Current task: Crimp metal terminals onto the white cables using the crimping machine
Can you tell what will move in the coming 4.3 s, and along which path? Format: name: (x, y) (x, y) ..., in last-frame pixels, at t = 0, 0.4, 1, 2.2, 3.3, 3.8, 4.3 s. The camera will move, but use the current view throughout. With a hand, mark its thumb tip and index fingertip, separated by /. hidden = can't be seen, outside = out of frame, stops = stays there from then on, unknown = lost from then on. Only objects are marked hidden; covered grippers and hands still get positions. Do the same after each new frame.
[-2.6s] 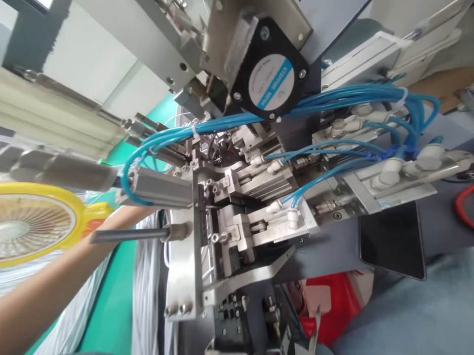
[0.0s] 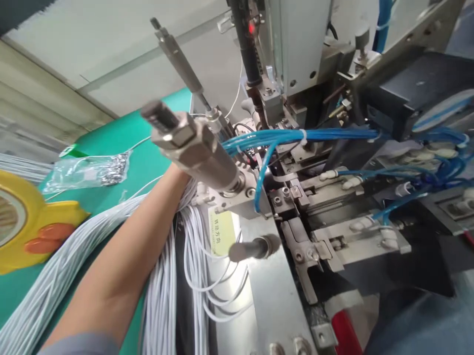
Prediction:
white cable: hidden hidden outside outside outside outside (320, 334)

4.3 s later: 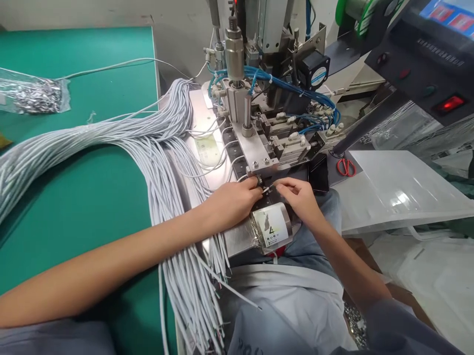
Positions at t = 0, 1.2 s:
left hand: (254, 195)/(253, 198) (253, 199)/(262, 194)

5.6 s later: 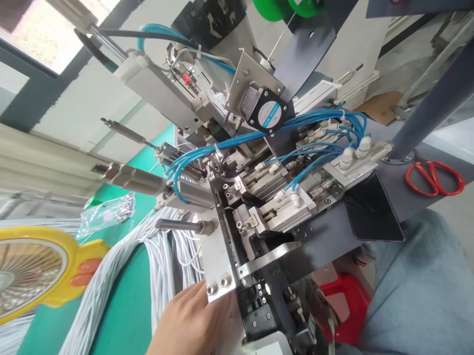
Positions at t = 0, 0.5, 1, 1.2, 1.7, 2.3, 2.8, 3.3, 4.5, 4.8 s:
white cable: hidden hidden hidden (211, 327) outside (234, 343) (241, 332) (241, 351) (275, 294) (276, 294)
left hand: (217, 296)/(226, 298) (224, 294)/(225, 304) outside unknown

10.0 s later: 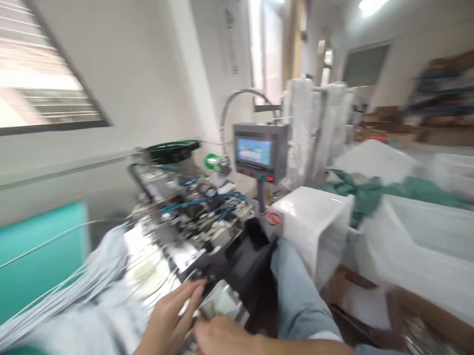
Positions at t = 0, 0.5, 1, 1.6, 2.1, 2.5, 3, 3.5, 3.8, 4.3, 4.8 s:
white cable: hidden (201, 284) (196, 283) (198, 284) (203, 280) (212, 282) (214, 282) (215, 282) (211, 287) (206, 290) (192, 283)
left hand: (193, 294)/(207, 287) (198, 291)/(207, 288) (198, 283)/(200, 289) (198, 286)/(203, 288) (194, 286)/(203, 286) (205, 292)/(209, 294) (201, 304)/(214, 286) (204, 301)/(212, 290) (198, 309)/(201, 310) (192, 315)/(194, 321) (189, 309)/(195, 310)

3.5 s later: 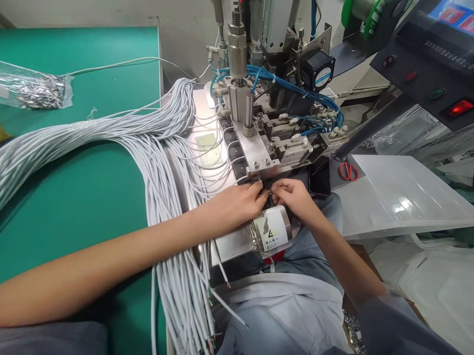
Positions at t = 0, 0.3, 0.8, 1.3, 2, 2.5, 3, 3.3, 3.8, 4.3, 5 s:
white cable: (268, 193) (263, 195) (259, 196) (247, 179) hidden hidden hidden hidden hidden hidden hidden
white cable: hidden hidden hidden (222, 267) (275, 193) (276, 192) (271, 192) stops
left hand: (252, 202)/(261, 197) (245, 205)/(247, 207) (239, 206)/(239, 212) (238, 201)/(242, 204) (262, 194)/(267, 199) (261, 197)/(272, 198) (260, 193)/(268, 199) (260, 193)/(262, 197) (248, 199)/(255, 198) (248, 202)/(264, 194) (252, 201)/(261, 195)
right hand: (269, 188)/(272, 193) (270, 188)/(277, 197) (275, 195)/(264, 194) (229, 277)/(229, 265) (277, 195)/(276, 191) (278, 196)/(273, 200) (273, 194)/(268, 196) (273, 194)/(271, 198) (274, 189)/(271, 191) stops

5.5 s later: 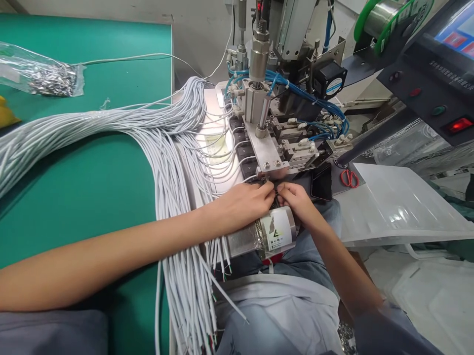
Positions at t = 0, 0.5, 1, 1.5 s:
white cable: (276, 194) (258, 183) hidden hidden
white cable: hidden hidden (229, 255) (283, 195)
left hand: (259, 199)/(267, 196) (240, 192)/(243, 198) (258, 199)/(255, 205) (275, 195)/(282, 196)
right hand: (276, 189)/(281, 196) (291, 206)/(293, 220) (235, 262)/(231, 265) (289, 198)/(292, 194)

